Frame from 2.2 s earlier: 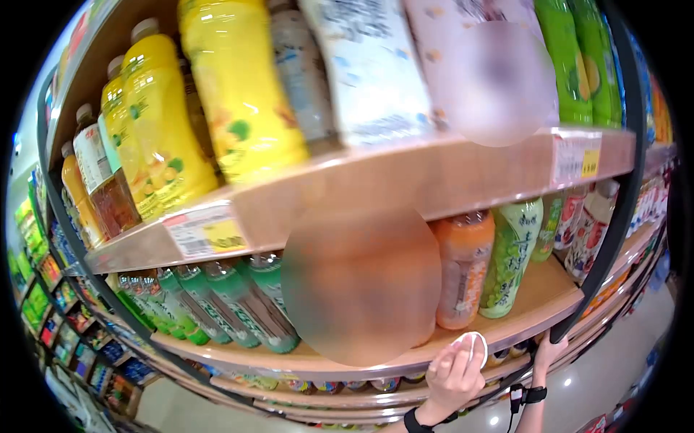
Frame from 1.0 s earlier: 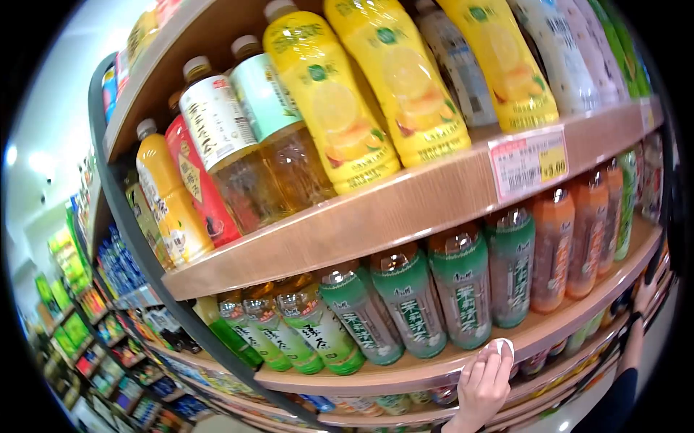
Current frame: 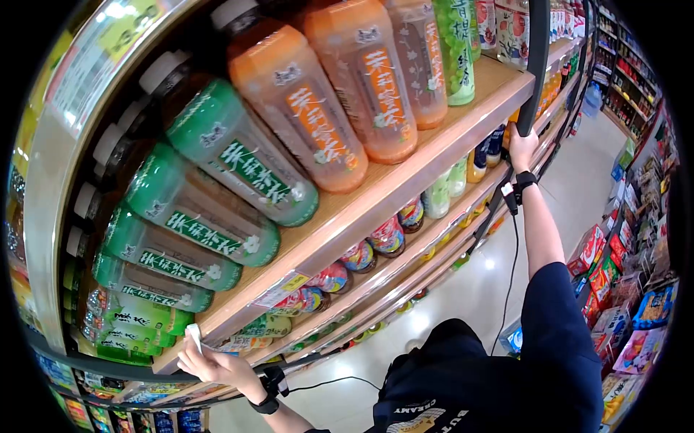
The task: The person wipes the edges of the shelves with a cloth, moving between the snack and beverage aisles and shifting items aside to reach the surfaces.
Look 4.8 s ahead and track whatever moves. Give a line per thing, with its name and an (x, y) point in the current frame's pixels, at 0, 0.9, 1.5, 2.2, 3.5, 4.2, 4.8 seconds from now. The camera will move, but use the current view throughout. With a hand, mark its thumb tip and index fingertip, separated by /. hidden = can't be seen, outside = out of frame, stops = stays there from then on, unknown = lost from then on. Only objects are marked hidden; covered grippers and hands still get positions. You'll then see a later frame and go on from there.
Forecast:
white wiping cloth: (193, 336) (242, 298) (350, 217) (239, 307) (202, 332) (270, 276) (198, 334)
left hand: (199, 345)/(187, 331) (256, 311)/(239, 293) (373, 236)/(356, 208) (248, 318)/(241, 307) (222, 343)/(202, 324) (293, 293)/(273, 271) (213, 341)/(198, 331)

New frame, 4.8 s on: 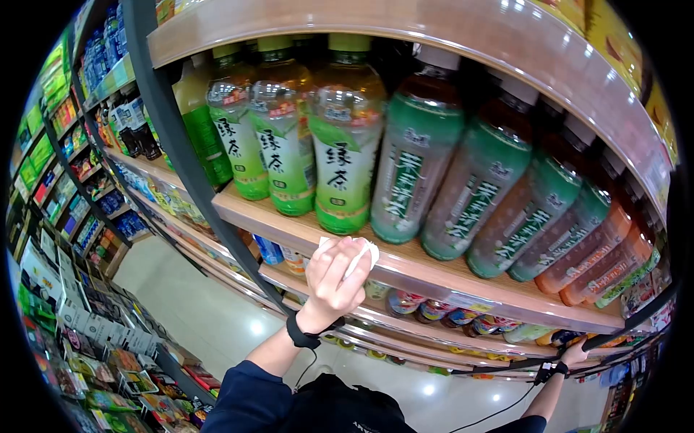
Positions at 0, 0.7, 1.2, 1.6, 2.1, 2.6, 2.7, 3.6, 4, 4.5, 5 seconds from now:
white wiping cloth: (356, 250) (228, 203) (251, 214) (357, 258) (480, 301) (416, 344) (345, 337) (153, 197) (181, 184) (162, 174) (153, 171)
left hand: (358, 270)/(367, 251) (223, 216)/(229, 202) (248, 228)/(253, 211) (351, 275)/(362, 252) (468, 321)/(483, 304) (403, 347)/(408, 311) (325, 341)/(330, 308) (151, 213)/(150, 191) (180, 196)/(181, 183) (158, 185)/(162, 174) (151, 177)/(152, 171)
right hand: (586, 334)/(584, 339) (587, 335)/(587, 341) (585, 334)/(583, 340) (585, 333)/(583, 335) (583, 333)/(583, 335) (578, 338)/(580, 340) (562, 356)/(570, 356) (301, 351)/(298, 353) (275, 331)/(273, 334) (228, 295)/(227, 296) (225, 291)/(224, 290)

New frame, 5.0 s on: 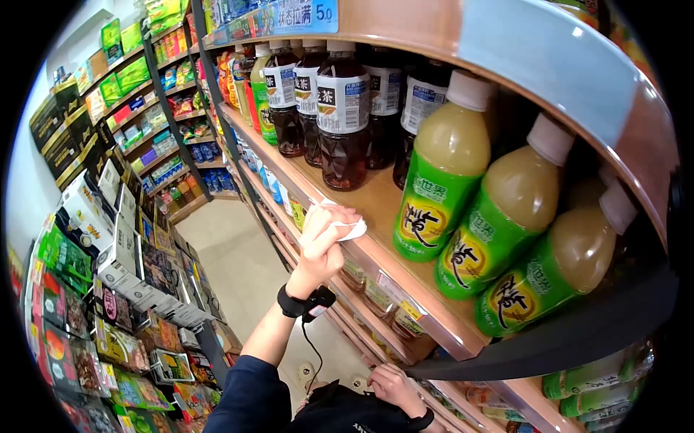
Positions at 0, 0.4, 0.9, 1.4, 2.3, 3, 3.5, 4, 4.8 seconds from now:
white wiping cloth: (348, 225) (309, 192) (292, 173) (268, 154) (243, 129) (228, 113) (225, 109) (223, 108) (200, 98)
left hand: (339, 232)/(350, 227) (305, 197)/(313, 191) (287, 178)/(291, 172) (269, 157)/(270, 150) (240, 130)/(241, 132) (229, 116)/(229, 114) (225, 111)/(225, 109) (224, 109)/(224, 107) (197, 105)/(200, 97)
right hand: (374, 382)/(374, 382) (342, 363)/(341, 362) (296, 341)/(295, 341) (294, 309)/(294, 310) (286, 269)/(286, 270) (242, 238)/(240, 237) (243, 231)/(242, 231) (249, 213)/(248, 213) (219, 187)/(218, 186)

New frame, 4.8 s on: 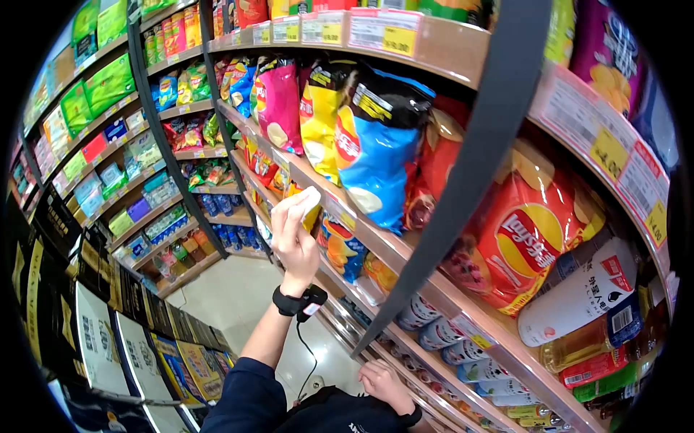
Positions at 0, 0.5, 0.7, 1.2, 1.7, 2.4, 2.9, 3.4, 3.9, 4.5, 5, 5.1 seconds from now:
white wiping cloth: (306, 200) (307, 181) (306, 179) (290, 162) (242, 127) (239, 120) (231, 114) (224, 107) (223, 107) (218, 102) stops
left hand: (296, 219)/(307, 199) (306, 190)/(312, 178) (308, 188)/(310, 175) (291, 172)/(296, 161) (244, 140)/(250, 128) (241, 125)/(244, 119) (231, 117)/(235, 113) (221, 113)/(225, 107) (222, 113)/(225, 106) (215, 109)/(219, 103) stops
right hand: (365, 377)/(364, 378) (317, 359)/(316, 361) (312, 356)/(312, 356) (305, 303)/(304, 306) (287, 276)/(286, 276) (247, 255)/(246, 255) (246, 227)/(246, 227) (244, 237)/(242, 239) (218, 285)/(217, 291) (226, 260)/(222, 265) (218, 257)/(202, 262) (214, 258)/(201, 263)

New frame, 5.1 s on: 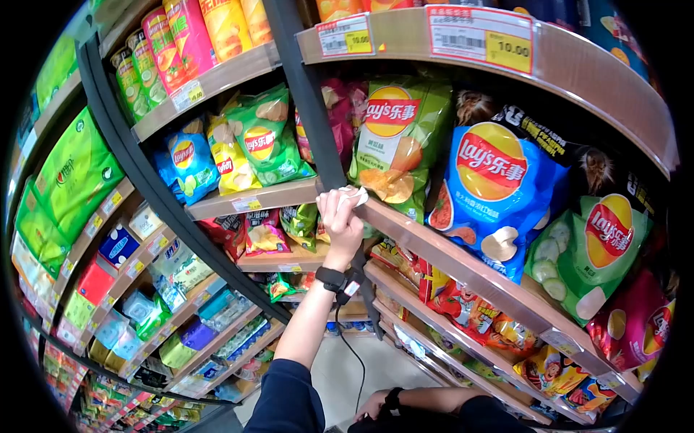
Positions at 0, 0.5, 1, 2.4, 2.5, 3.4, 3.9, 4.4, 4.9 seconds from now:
white wiping cloth: (354, 197) (353, 197) (392, 225) (574, 339) (578, 340) hidden hidden hidden hidden
left hand: (347, 210)/(358, 196) (347, 211)/(358, 199) (382, 247)/(398, 233) (559, 356)/(576, 342) (564, 358)/(578, 348) unknown
right hand: (378, 419)/(353, 425) (393, 376)/(381, 374) (529, 362)/(538, 347) outside/(602, 423) unknown

